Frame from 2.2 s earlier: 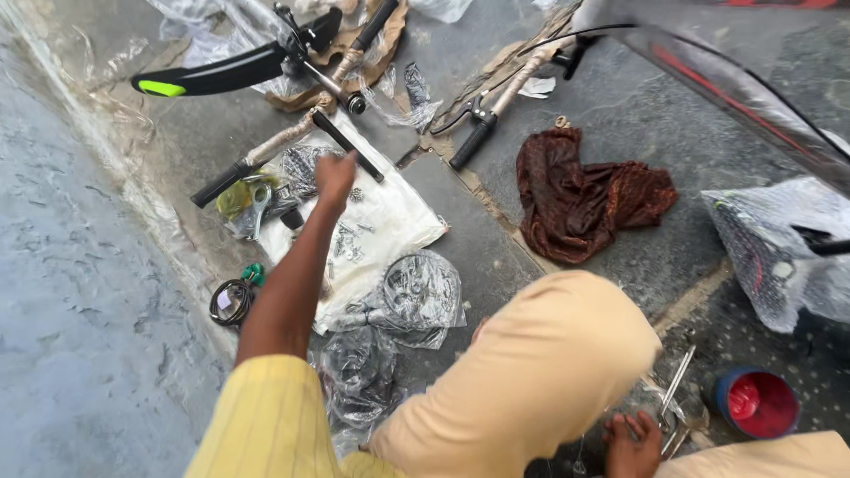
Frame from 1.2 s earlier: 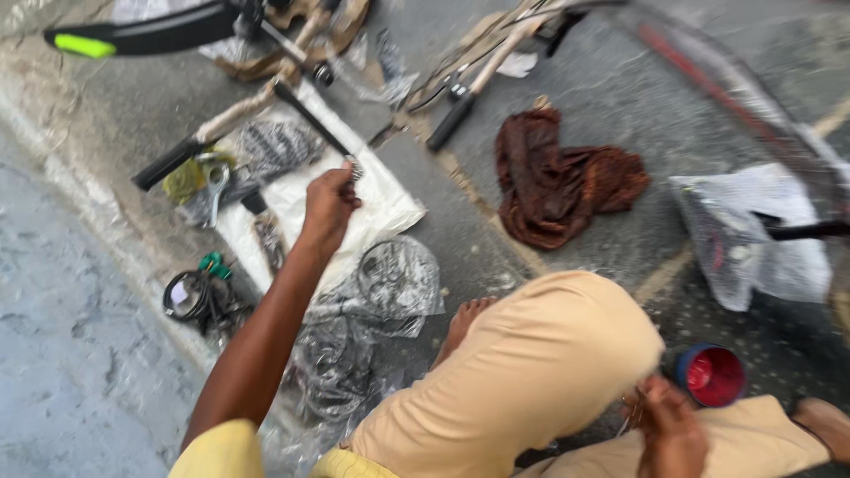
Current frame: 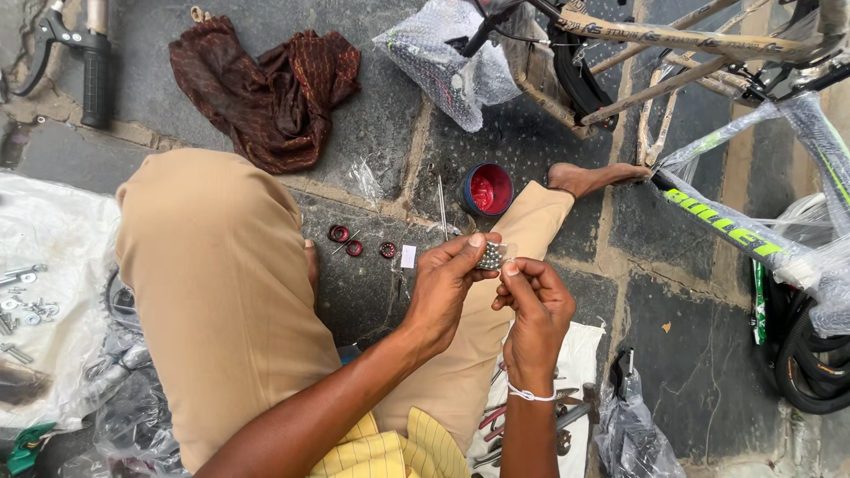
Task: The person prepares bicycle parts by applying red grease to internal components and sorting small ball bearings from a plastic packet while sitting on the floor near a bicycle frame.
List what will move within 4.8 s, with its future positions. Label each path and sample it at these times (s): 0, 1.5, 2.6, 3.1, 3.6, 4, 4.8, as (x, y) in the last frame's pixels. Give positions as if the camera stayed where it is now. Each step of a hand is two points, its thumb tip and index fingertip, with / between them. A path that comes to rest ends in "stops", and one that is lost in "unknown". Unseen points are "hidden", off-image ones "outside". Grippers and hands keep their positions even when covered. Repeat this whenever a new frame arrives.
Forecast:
small clear plastic packet: (491, 256) (474, 263) (466, 274) (477, 266) stops
bunch of steel ball bearings: (489, 256) (474, 263) (461, 271) (477, 266) stops
left hand: (477, 239)/(499, 241) (472, 241)/(485, 252) (447, 221)/(482, 238) (460, 218)/(501, 240) (454, 223)/(488, 246) (457, 223)/(488, 248) (459, 228)/(488, 251)
right hand: (513, 265)/(510, 263) (481, 270)/(486, 261) (491, 280)/(497, 267) (488, 274)/(492, 269) (488, 274)/(490, 269) (493, 274)/(496, 271) (492, 280)/(495, 277)

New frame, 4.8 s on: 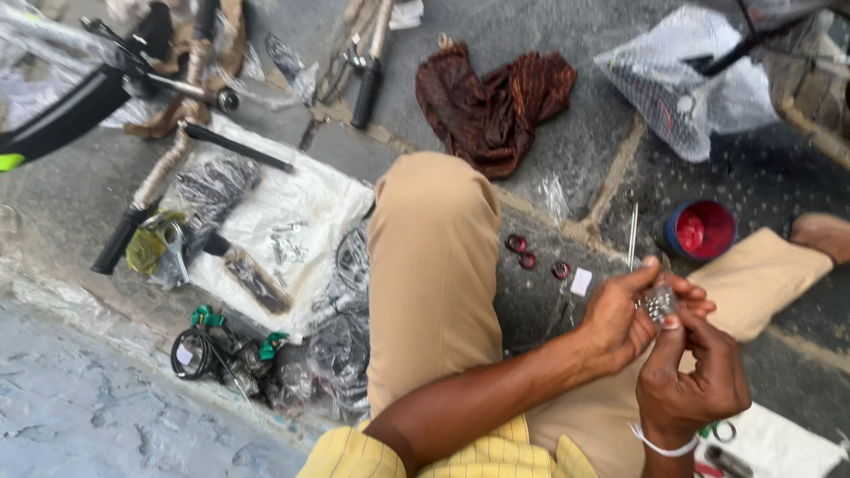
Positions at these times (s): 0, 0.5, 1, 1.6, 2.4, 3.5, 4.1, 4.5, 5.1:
small clear plastic packet: (660, 303) (663, 305) (662, 298) (662, 306) (665, 312) (654, 310) (662, 326) (660, 324) (662, 318)
bunch of steel ball bearings: (656, 307) (654, 308) (649, 299) (647, 304) (644, 313) (633, 309) (633, 320) (633, 321) (631, 314)
left hand: (646, 261)/(679, 294) (642, 266)/(680, 294) (648, 272)/(680, 289) (640, 263)/(677, 296) (638, 273)/(678, 304) (631, 276)/(661, 303) stops

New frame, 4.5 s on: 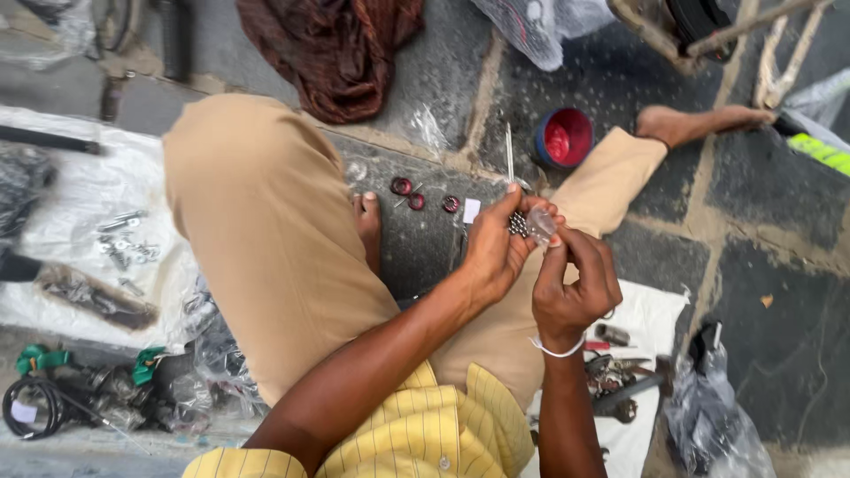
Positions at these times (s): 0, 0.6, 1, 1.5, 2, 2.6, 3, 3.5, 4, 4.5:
small clear plastic packet: (541, 224) (542, 217) (553, 220) (547, 224) (564, 223) (569, 227) (573, 237) (566, 235) (548, 230) (552, 236)
left hand: (509, 178)/(538, 195) (511, 181)/(538, 199) (519, 192)/(539, 201) (534, 225)/(537, 214) (545, 225)/(543, 219) (551, 217)/(555, 223) (550, 221)/(553, 228) (548, 219)/(554, 229) (542, 223)/(548, 234) (534, 213)/(540, 225)
right hand: (562, 227)/(566, 219) (562, 226)/(565, 217) (573, 226)/(578, 219) (569, 226)/(573, 219) (563, 228)/(572, 217) (566, 233)/(570, 229) (559, 234)/(556, 231) (555, 229)/(547, 234) (553, 229)/(542, 250) (568, 240)/(576, 226)

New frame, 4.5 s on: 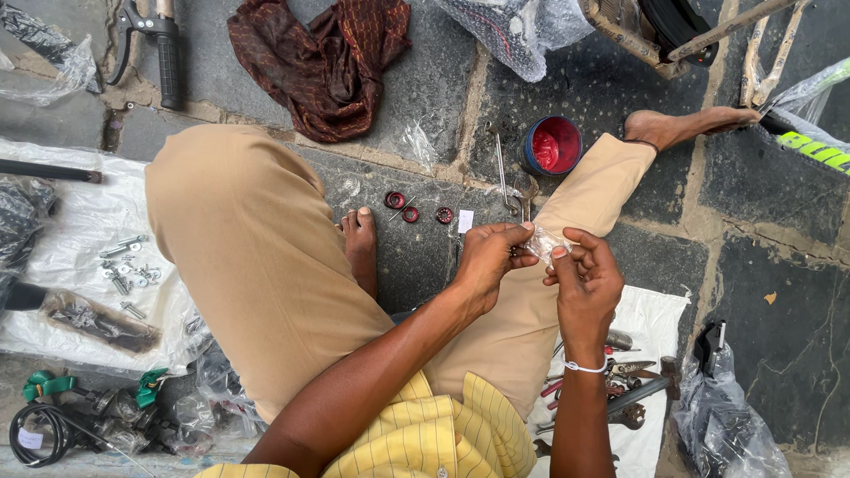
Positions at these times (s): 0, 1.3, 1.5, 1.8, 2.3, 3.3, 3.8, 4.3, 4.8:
left hand: (526, 224)/(532, 236) (462, 235)/(472, 232) (462, 237)/(471, 236) (458, 240)/(465, 238) (462, 234)/(468, 233) (453, 241)/(461, 235) (461, 236)/(471, 236) (453, 239)/(465, 235) (454, 243)/(463, 236)
right hand: (559, 249)/(567, 235) (497, 225)/(473, 221) (493, 225)/(469, 221) (487, 226)/(464, 223) (480, 233)/(464, 233) (485, 230)/(466, 228) (486, 228)/(470, 229) (492, 227)/(474, 228) (486, 228)/(467, 228)

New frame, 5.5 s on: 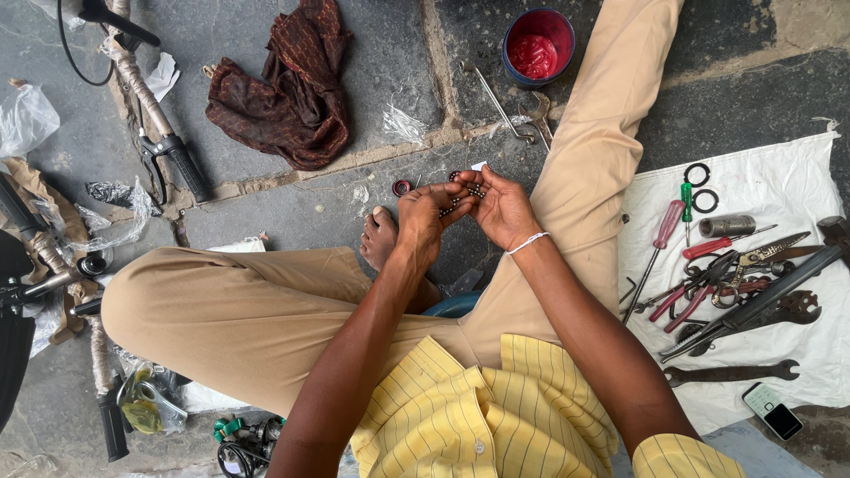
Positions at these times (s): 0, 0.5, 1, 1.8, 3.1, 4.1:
bunch of steel ball bearings: (454, 203) (456, 203) (455, 203) (376, 184) (405, 181) (403, 178)
red-greased bearing cup: hidden hidden hidden (406, 199) (418, 158) (416, 155)
left hand: (447, 199)/(457, 188) (448, 196)/(456, 188) (450, 197)/(459, 189) (353, 161)/(373, 166) (392, 144)/(407, 151) (386, 144)/(404, 151)
right hand: (489, 163)/(469, 176) (487, 165)/(467, 176) (488, 165)/(466, 177) (501, 149)/(497, 162) (438, 144)/(436, 136) (405, 175)/(377, 157)

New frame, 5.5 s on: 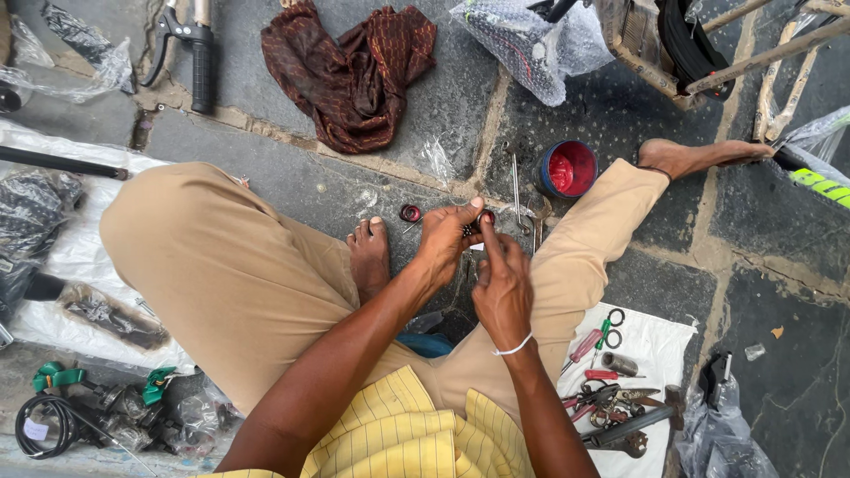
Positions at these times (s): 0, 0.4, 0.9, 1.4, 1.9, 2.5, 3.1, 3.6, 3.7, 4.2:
bunch of steel ball bearings: (470, 228) (472, 231) (475, 233) (473, 241) (470, 243) (468, 245) (448, 237) (467, 253) stops
red-greased bearing cup: (485, 218) (486, 223) (487, 222) (486, 232) (485, 237) (481, 238) hidden hidden hidden hidden
left hand: (478, 200)/(482, 216) (481, 203)/(483, 219) (479, 205)/(484, 219) (482, 210)/(483, 226) (485, 215)/(487, 229) (483, 215)/(484, 230) (448, 215)/(461, 227) (468, 244)/(478, 243) (465, 249)/(476, 246) (460, 251)/(471, 246)
right hand: (489, 268)/(488, 218) (485, 270)/(489, 227) (484, 267)/(494, 219) (510, 264)/(505, 230) (487, 252)/(506, 224) (489, 262)/(501, 233) (466, 250)/(473, 217) (509, 239)/(484, 233) (507, 241)/(482, 236) (490, 240)/(468, 237)

